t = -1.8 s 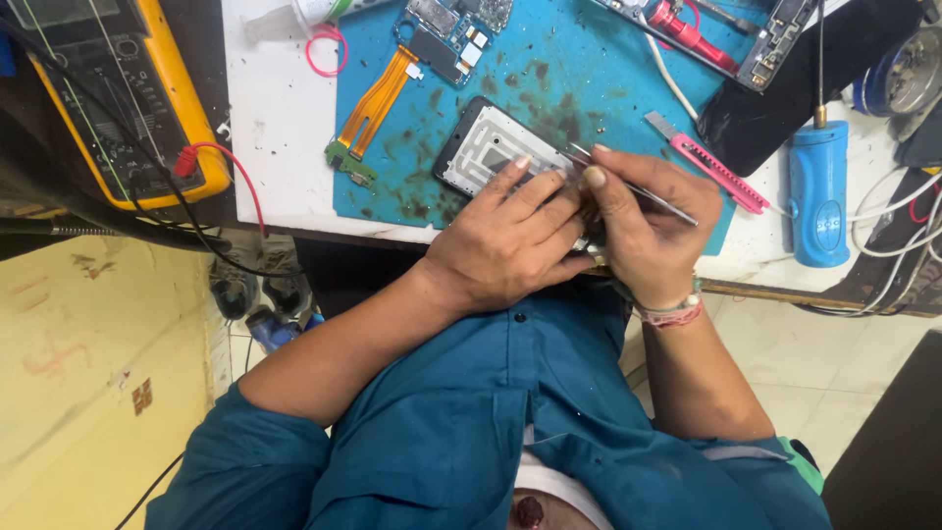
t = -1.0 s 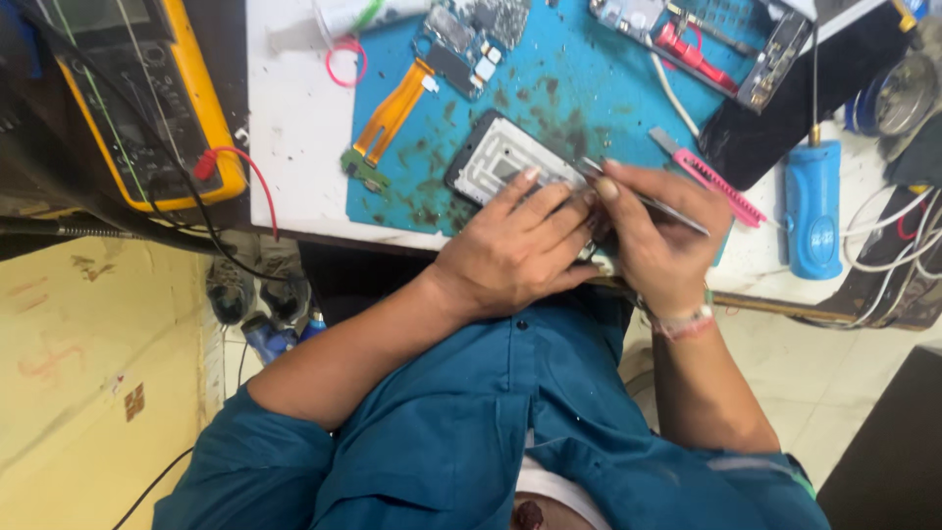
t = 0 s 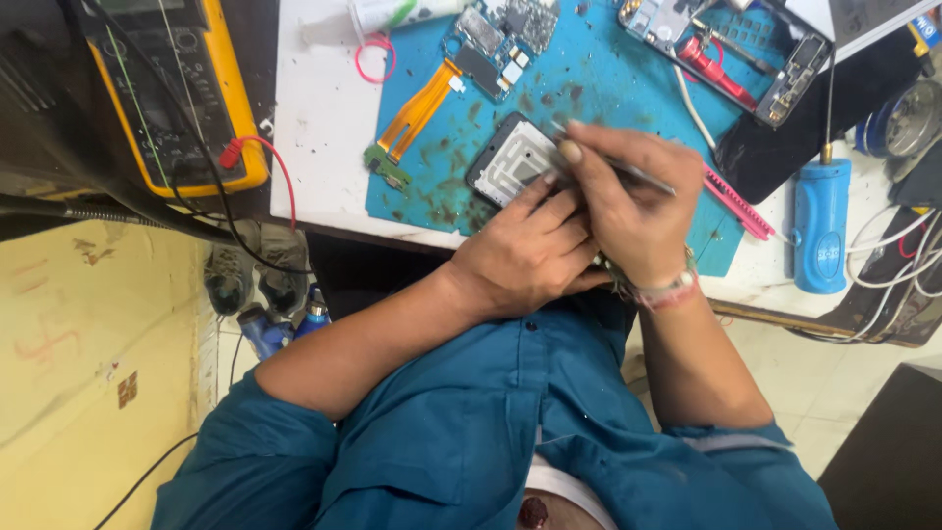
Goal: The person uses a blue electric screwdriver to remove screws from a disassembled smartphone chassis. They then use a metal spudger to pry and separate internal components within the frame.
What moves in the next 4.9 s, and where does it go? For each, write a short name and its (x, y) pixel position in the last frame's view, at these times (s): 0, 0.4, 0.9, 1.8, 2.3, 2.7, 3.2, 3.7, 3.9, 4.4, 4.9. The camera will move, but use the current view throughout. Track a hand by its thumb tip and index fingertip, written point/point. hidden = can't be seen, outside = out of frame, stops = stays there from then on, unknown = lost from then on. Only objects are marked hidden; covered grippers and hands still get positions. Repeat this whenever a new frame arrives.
metal tweezers: (618, 163) (614, 163) (592, 142) (622, 132) (577, 153) (579, 154) (583, 160) (579, 159) (585, 165) (581, 154) (559, 181)
left hand: (605, 278)/(601, 227) (608, 279)/(601, 227) (605, 284)/(601, 228) (595, 299)/(591, 235) (566, 261)/(552, 209) stops
right hand: (572, 153)/(578, 132) (567, 144)/(570, 123) (544, 140)/(547, 119) (574, 117)/(589, 88) (526, 147)/(523, 131) (527, 145)/(526, 131) (542, 129)/(544, 126) (537, 134)/(533, 127) (544, 133)/(544, 128) (539, 128)/(535, 118) (514, 162)/(504, 158)

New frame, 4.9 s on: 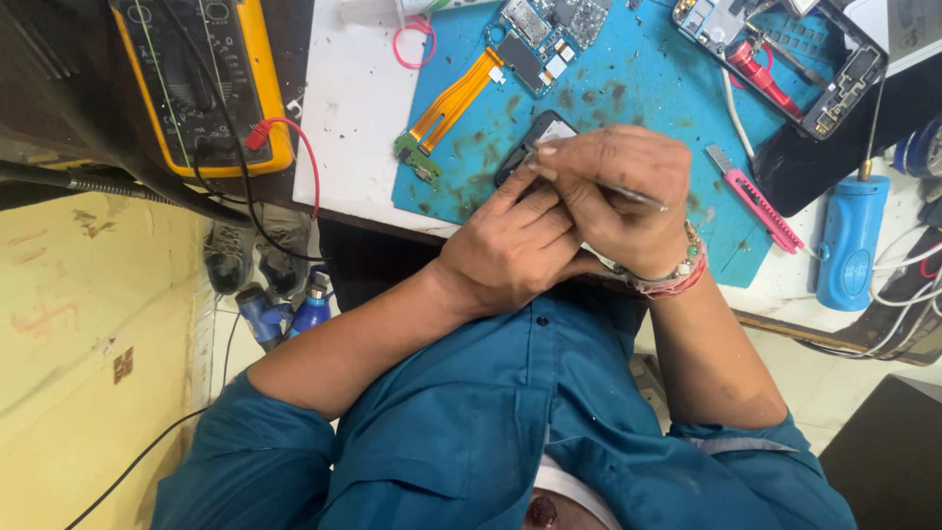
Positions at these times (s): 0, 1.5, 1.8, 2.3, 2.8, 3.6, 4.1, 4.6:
silver and black phone chassis: (564, 184) (614, 189) (623, 195) (657, 215) (692, 135) (620, 216) (598, 205) (589, 209)
metal tweezers: (603, 183) (689, 295) (759, 280) (829, 279) (860, 284) (722, 230) (638, 170) (635, 191)
left hand: (603, 263)/(589, 213) (613, 265)/(631, 231) (618, 237)/(625, 228) (632, 257)/(694, 155) (684, 136)/(666, 101) (581, 282)/(571, 246) (604, 262)/(600, 228) (603, 257)/(595, 222)
right hand: (557, 159)/(549, 155) (630, 282)/(648, 264) (744, 270)/(759, 260) (872, 289)/(847, 265) (885, 287)/(869, 255) (675, 218)/(687, 193) (588, 166)/(587, 147) (595, 169)/(590, 161)

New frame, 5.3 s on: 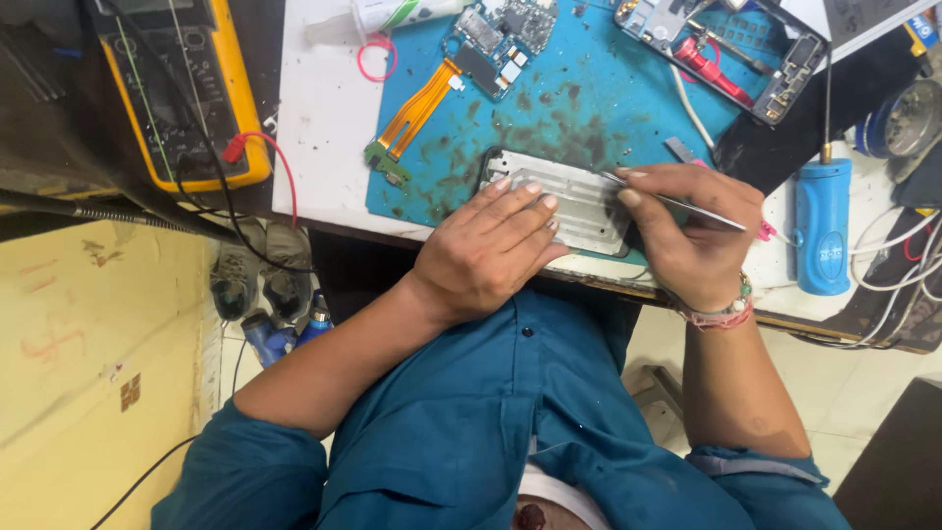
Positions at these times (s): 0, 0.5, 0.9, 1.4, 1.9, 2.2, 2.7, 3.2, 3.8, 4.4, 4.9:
silver and black phone chassis: (556, 203) (563, 206) (552, 200) (566, 213) (569, 214) (570, 212) (571, 213) stops
metal tweezers: (677, 202) (706, 213) (708, 226) (678, 227) (673, 226) (690, 228) (660, 237) (665, 236) (681, 238) (694, 218) (927, 169)
left hand: (561, 250)/(551, 219) (561, 257)/(575, 158) (553, 253)/(561, 165) (586, 262)/(580, 189) (590, 263)/(580, 189) (587, 261)/(577, 190) (591, 262)/(584, 191) (591, 263)/(582, 194) (593, 262)/(579, 188) (597, 263)/(584, 189) (599, 251)/(587, 137)
right hand: (628, 188)/(635, 179) (669, 191)/(687, 176) (668, 203)/(684, 185) (641, 203)/(648, 190) (637, 199)/(645, 189) (659, 190)/(668, 181) (634, 197)/(642, 188) (636, 205)/(642, 194) (659, 204)/(664, 194) (660, 197)/(667, 177) (875, 183)/(868, 211)

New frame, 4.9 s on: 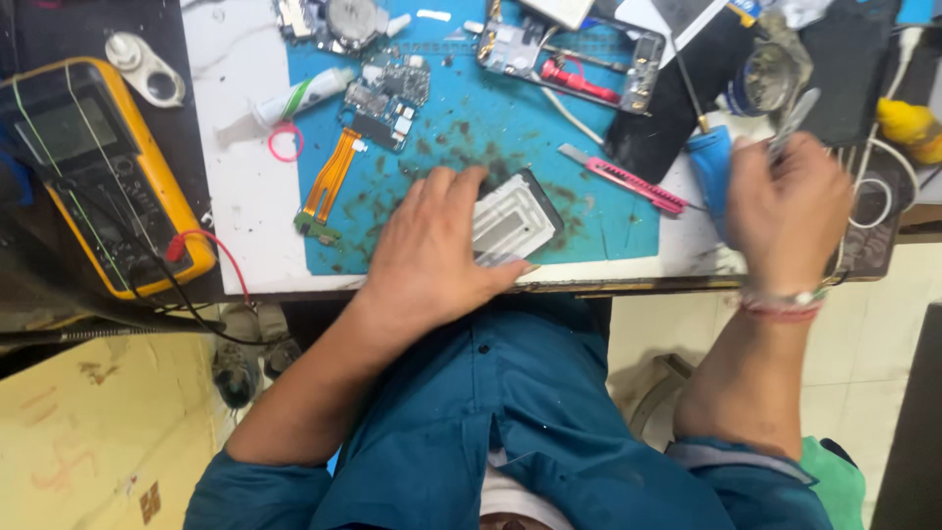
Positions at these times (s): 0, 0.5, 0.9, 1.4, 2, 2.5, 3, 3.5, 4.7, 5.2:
silver and black phone chassis: (489, 233) (481, 185) (477, 179) (487, 182) (491, 185) (486, 191) stops
metal tweezers: (787, 130) (783, 137) (779, 145) (772, 156) stops
blue electric screwdriver: (715, 177) (736, 175) (740, 182) (707, 207) (543, 233) (552, 230) stops
left hand: (517, 265)/(480, 170) (490, 196)/(514, 157) (368, 141)/(519, 123) (406, 134)/(520, 115) (420, 135)/(518, 128) (416, 137)/(516, 130) (419, 140)/(515, 127) (420, 137)/(513, 129) (428, 138)/(515, 130) (428, 139)/(516, 130)
right hand: (752, 150)/(758, 175) (699, 188)/(752, 154) (724, 192)/(762, 169) (739, 201)/(713, 173) (519, 244)/(554, 197) (550, 241)/(557, 207) (537, 244)/(575, 188) (529, 237)/(564, 195) stops

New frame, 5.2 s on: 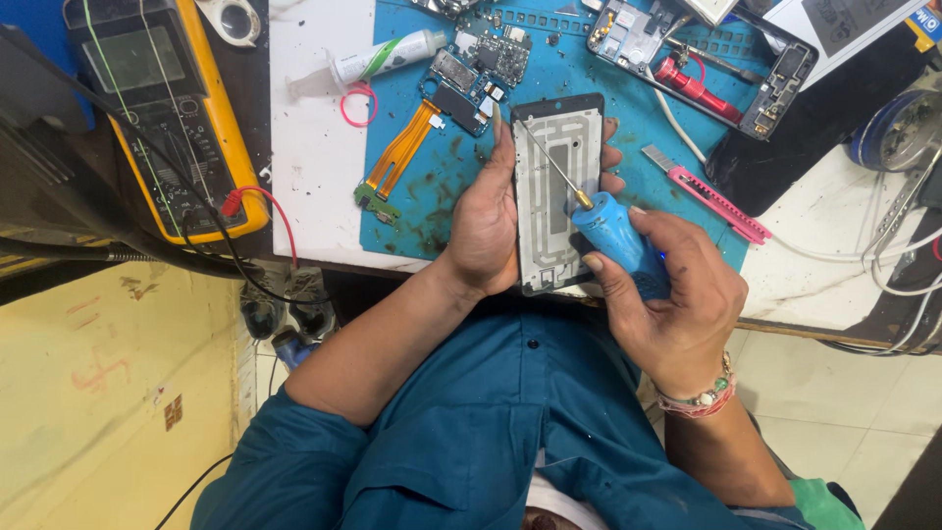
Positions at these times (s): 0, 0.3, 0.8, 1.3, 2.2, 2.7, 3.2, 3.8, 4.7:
silver and black phone chassis: (558, 194) (557, 194) (555, 193) (554, 192) (551, 191) (551, 189) (548, 182) (543, 176) (528, 161)
blue electric screwdriver: (621, 247) (619, 254) (617, 258) (619, 263) (622, 268) (623, 272) (611, 290) (599, 305) (594, 315)
left hand: (498, 126)/(596, 129) (495, 126)/(594, 128) (493, 124)/(596, 121) (495, 126)/(592, 128) (489, 121)/(594, 130) (487, 122)/(591, 126) (480, 127)/(578, 112) (478, 131)/(566, 107) (453, 125)/(545, 90)
right hand: (588, 252)/(637, 214) (589, 257)/(636, 222) (590, 264)/(635, 229) (591, 270)/(635, 233) (596, 279)/(638, 241) (592, 283)/(635, 244) (584, 303)/(626, 261) (578, 317)/(608, 273) (573, 329)/(599, 285)

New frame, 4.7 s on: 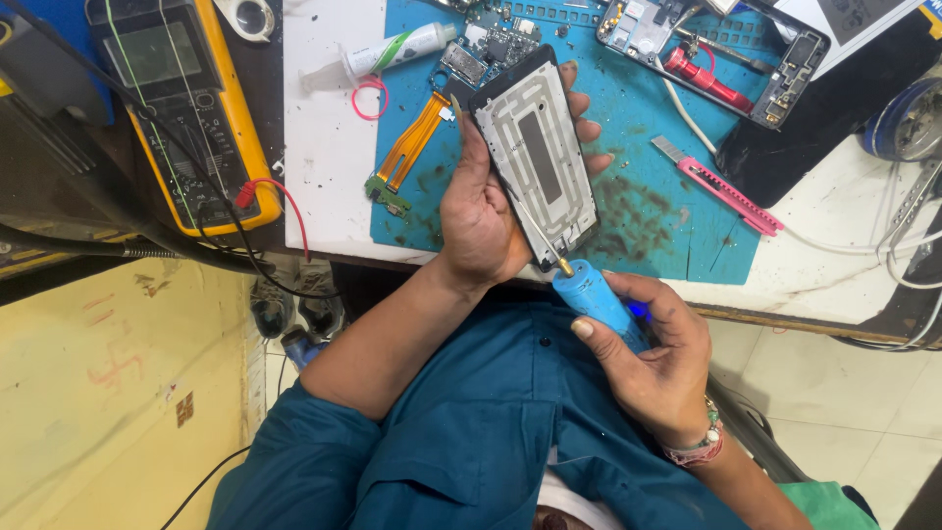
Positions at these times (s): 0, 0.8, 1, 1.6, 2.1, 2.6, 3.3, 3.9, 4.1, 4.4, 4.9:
silver and black phone chassis: (534, 155) (493, 118) (487, 115) (472, 107) (450, 105) (442, 107) (463, 113) (479, 120) (488, 124) (501, 127) (511, 131)
blue electric screwdriver: (601, 309) (599, 319) (601, 322) (610, 328) (601, 323) (593, 321) (580, 310) (578, 308) (579, 307) (581, 302) (578, 293)
left hand: (460, 119)/(551, 83) (405, 105)/(492, 49) (398, 101)/(486, 44) (379, 88)/(466, 35) (350, 107)/(435, 44) (343, 120)/(417, 48) (366, 127)/(441, 53) (389, 130)/(461, 63) (402, 133)/(474, 66) (418, 133)/(491, 70) (433, 144)/(502, 74)
right hand: (579, 323)/(605, 279) (577, 333)/(600, 292) (579, 334)/(604, 292) (587, 339)/(614, 296) (581, 337)/(604, 294) (575, 337)/(595, 292) (563, 326)/(584, 277) (561, 325)/(582, 275) (563, 324)/(583, 274) (564, 321)/(585, 271) (562, 315)/(586, 263)

